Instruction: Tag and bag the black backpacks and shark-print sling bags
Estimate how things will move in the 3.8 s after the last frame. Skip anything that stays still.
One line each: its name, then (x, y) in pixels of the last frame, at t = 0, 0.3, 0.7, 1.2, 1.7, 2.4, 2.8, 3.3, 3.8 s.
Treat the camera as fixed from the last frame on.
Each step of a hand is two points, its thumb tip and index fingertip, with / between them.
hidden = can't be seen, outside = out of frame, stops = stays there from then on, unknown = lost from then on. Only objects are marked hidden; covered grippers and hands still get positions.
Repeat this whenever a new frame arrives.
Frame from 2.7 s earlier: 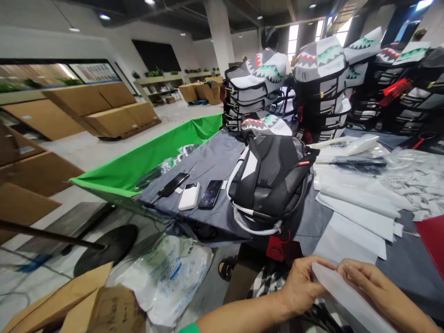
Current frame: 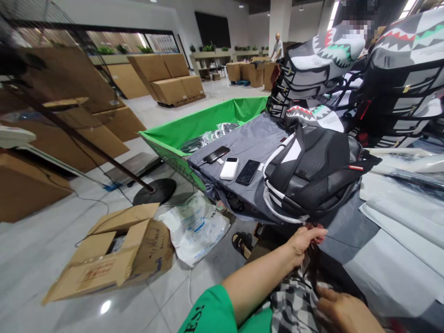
translucent white wrapping sheet: hidden (362, 286) (316, 229) (311, 226) (322, 230) (309, 223) (311, 221) (308, 227) (311, 237)
dark hang tag with barcode: (314, 259) (303, 252) (347, 265) (319, 257) (315, 254) hidden hidden (317, 259) hidden
left hand: (327, 229)/(322, 232) (315, 226)/(312, 232) (331, 248)/(326, 251) (311, 230)/(302, 226) (309, 221)/(301, 218) (308, 220)/(305, 221) (311, 224)/(306, 222) (311, 221)/(307, 224) (315, 225)/(309, 224)

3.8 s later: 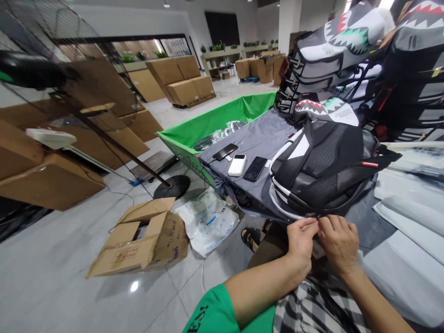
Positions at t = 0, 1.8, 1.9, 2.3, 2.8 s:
black and white backpack: (324, 168) (313, 174) (312, 172) (320, 171) (321, 170)
translucent white wrapping sheet: (317, 236) (339, 249) (338, 248) (329, 232) (328, 235)
strip of clear tape: hidden hidden outside (324, 222) (323, 225)

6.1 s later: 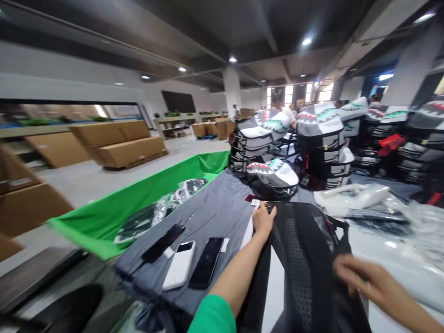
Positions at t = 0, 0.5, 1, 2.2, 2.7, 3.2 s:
black and white backpack: (295, 268) (300, 255) (304, 245) (282, 227) (281, 242) (279, 240)
left hand: (272, 208)/(267, 206) (321, 233)/(329, 224) (325, 229)/(324, 227) (266, 210)/(265, 203) unknown
right hand: (340, 266)/(340, 263) (329, 217)/(335, 219) (344, 221)/(350, 228) (286, 219)/(291, 205) (290, 238)/(292, 225) (285, 224)/(289, 217)

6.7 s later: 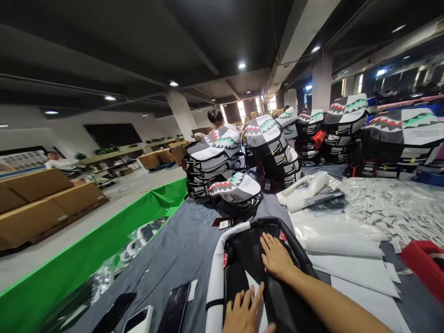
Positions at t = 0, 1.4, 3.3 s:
black and white backpack: (260, 282) (267, 275) (267, 296)
clear plastic bag: hidden (316, 193) (248, 254)
left hand: (266, 309)/(263, 283) (268, 263)/(262, 244) (209, 288)/(205, 287)
right hand: (262, 252)/(260, 237) (298, 198)/(298, 201) unknown

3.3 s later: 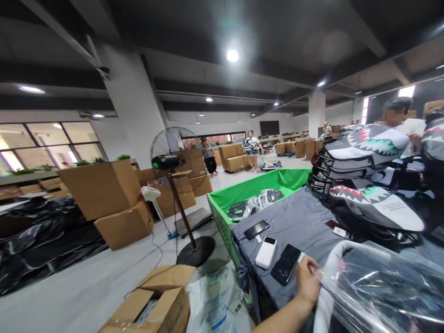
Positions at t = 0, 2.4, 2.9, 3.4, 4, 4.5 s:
clear plastic bag: (385, 294) hidden hidden outside outside outside

